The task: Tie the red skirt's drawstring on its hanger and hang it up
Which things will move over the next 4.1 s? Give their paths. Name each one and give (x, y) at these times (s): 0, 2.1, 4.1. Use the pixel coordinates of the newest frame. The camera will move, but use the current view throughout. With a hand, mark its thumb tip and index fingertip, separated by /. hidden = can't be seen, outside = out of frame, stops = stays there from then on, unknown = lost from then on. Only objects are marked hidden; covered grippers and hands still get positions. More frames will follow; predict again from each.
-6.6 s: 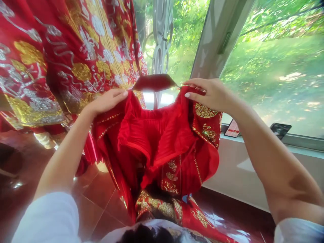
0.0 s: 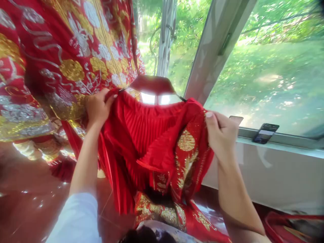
red embroidered skirt: (157, 148) (145, 152) (152, 146)
wooden clip hanger: (152, 84) (169, 83) (165, 84)
left hand: (118, 96)/(115, 99) (152, 79)/(145, 85) unknown

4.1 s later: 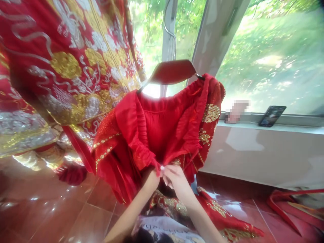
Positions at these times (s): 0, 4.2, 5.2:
red embroidered skirt: (162, 142) (174, 140) (173, 142)

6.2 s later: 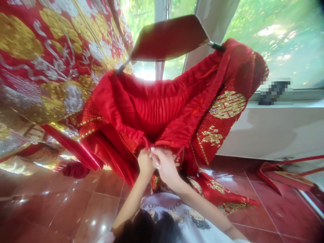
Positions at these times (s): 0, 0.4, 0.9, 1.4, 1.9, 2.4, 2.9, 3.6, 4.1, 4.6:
right hand: (152, 148)/(153, 158) (151, 146)/(151, 156) (150, 146)/(148, 156) (150, 141)/(148, 149) (170, 140)/(178, 152) (151, 127)/(152, 132) (157, 149)/(154, 148) (151, 128)/(148, 126) (150, 150)/(149, 154) (150, 150)/(150, 155)

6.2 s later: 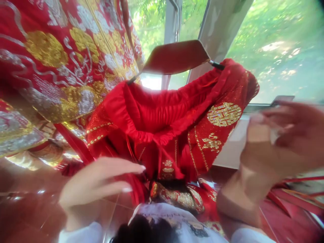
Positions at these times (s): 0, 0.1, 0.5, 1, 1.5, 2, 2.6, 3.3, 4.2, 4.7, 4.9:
red embroidered skirt: (167, 135) (167, 135) (165, 139) (174, 142) (174, 141) (171, 140) (173, 140) (174, 136) (173, 133) (170, 137) (172, 138)

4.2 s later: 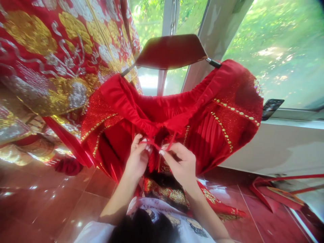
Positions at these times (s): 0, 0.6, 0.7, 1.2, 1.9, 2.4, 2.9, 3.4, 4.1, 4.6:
red embroidered skirt: (167, 132) (165, 135) (166, 136) (168, 141) (165, 140) (165, 140) (164, 139) (162, 137) (163, 138) (161, 139)
left hand: (148, 143)/(142, 139) (97, 155)/(108, 145) (128, 150)/(133, 139) (153, 133)/(142, 144) (141, 118)/(126, 122) (153, 117)/(153, 122) (156, 115)/(151, 119) (127, 115)/(123, 117) (158, 120)/(157, 125) (151, 121)/(154, 122)
right hand: (163, 150)/(164, 152) (178, 150)/(180, 152) (174, 152)/(176, 153) (191, 137)/(190, 135) (174, 116)/(175, 119) (164, 113)/(166, 113) (161, 115)/(164, 116) (180, 108)/(187, 105) (165, 120)/(158, 110) (165, 119)/(162, 105)

